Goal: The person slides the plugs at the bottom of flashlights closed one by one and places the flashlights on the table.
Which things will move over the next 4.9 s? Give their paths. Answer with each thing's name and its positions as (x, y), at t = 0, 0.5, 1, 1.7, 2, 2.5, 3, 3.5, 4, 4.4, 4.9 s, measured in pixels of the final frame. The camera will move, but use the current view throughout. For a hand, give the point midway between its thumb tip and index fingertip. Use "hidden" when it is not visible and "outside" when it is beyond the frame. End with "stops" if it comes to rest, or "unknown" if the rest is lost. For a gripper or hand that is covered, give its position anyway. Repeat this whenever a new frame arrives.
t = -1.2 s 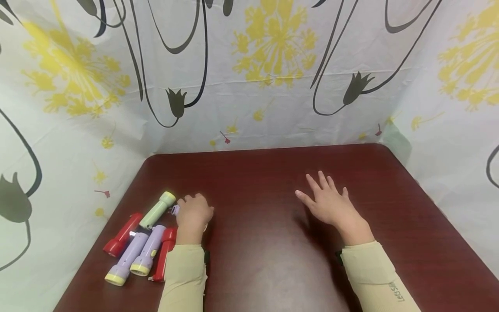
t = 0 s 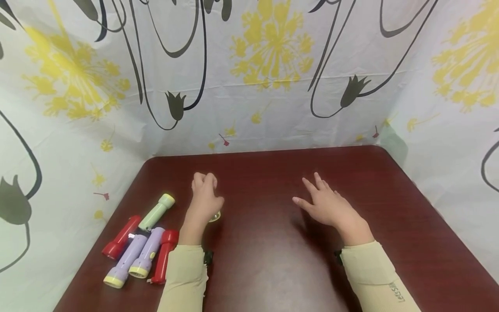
purple flashlight: (209, 200) (220, 188) (230, 181) (234, 179) (234, 180) (241, 178) (247, 182) (250, 186) (251, 189) stops
left hand: (224, 194) (229, 182) (240, 176) (243, 173) (244, 173) (252, 174) (260, 181) (263, 187) (263, 189) stops
right hand: (303, 189) (300, 189) (298, 185) (291, 182) (286, 184) (286, 185) (284, 189) (283, 196) (284, 198) stops

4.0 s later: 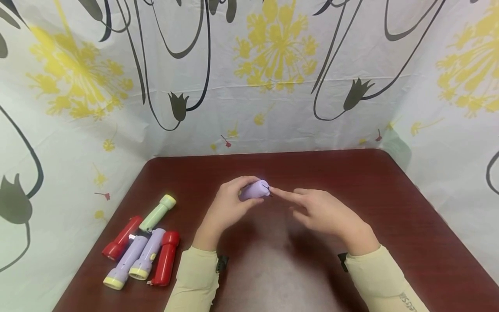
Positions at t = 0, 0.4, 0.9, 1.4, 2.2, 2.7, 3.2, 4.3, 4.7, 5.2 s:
purple flashlight: (253, 191) (254, 193) (256, 194) (259, 196) (250, 207) (233, 218) (225, 219) (222, 216) (220, 192) (219, 186)
left hand: (266, 191) (267, 193) (269, 194) (274, 197) (264, 206) (244, 209) (234, 210) (227, 226) (226, 199) (227, 189)
right hand: (287, 201) (286, 204) (288, 203) (288, 203) (291, 200) (295, 200) (294, 201) (293, 203) (295, 204) (298, 204)

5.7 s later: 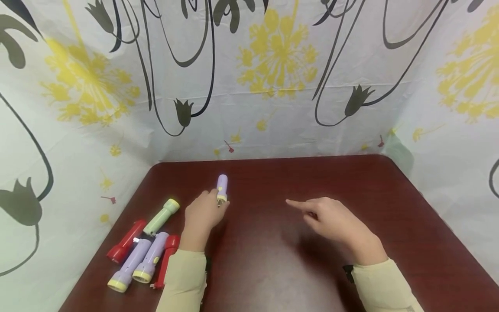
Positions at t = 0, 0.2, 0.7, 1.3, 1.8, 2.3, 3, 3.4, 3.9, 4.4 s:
red flashlight: (167, 260) (167, 260) (178, 260) (192, 261) (211, 264) (224, 256) (238, 221) (247, 209) (253, 209) (255, 209)
left hand: (227, 202) (216, 214) (196, 234) (212, 239) (214, 246) (231, 251) (246, 219) (255, 210) (259, 208) (261, 209)
right hand: (300, 207) (301, 208) (299, 212) (300, 214) (300, 216) (300, 217) (296, 214) (293, 216) (291, 218) (289, 218)

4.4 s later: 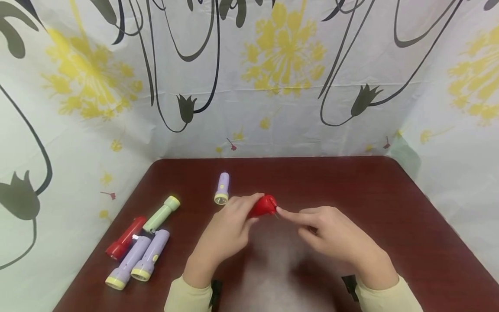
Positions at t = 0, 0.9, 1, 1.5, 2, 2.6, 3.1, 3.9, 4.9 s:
red flashlight: (260, 208) (265, 213) (265, 213) (267, 214) (266, 212) (259, 227) (240, 237) (241, 233) (243, 212)
left hand: (264, 209) (271, 214) (270, 213) (273, 216) (274, 214) (266, 216) (251, 226) (249, 230) (251, 225)
right hand: (294, 219) (296, 219) (296, 219) (296, 216) (293, 210) (300, 213) (304, 217) (305, 222) (307, 229)

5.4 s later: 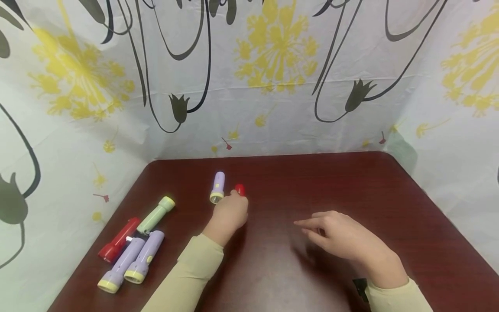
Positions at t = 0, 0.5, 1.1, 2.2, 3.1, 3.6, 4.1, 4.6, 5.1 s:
red flashlight: (239, 200) (236, 193) (233, 189) stops
purple flashlight: (145, 257) (145, 257) (145, 257) (145, 257) (145, 257) (162, 253) (178, 249) (188, 237) (195, 210)
left hand: (246, 211) (245, 205) (241, 201) (239, 211) (176, 237) (170, 240) (186, 236) (194, 225) (202, 199)
right hand: (305, 228) (306, 230) (306, 232) (301, 228) (328, 214) (337, 207) stops

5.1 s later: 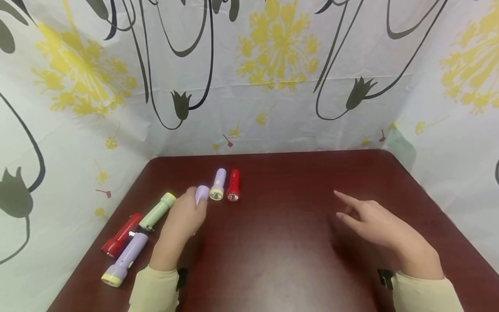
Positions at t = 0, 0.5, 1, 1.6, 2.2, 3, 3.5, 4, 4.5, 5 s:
purple flashlight: (198, 205) (216, 204) (231, 201) (251, 200) (257, 203) (258, 207) (259, 203) (264, 208) (268, 220) (265, 214)
left hand: (205, 195) (227, 193) (245, 197) (263, 199) (269, 203) (270, 208) (272, 207) (277, 211) (282, 222) (277, 212)
right hand: (338, 204) (327, 203) (313, 204) (293, 208) (291, 213) (293, 218) (290, 213) (293, 216) (298, 227) (295, 220)

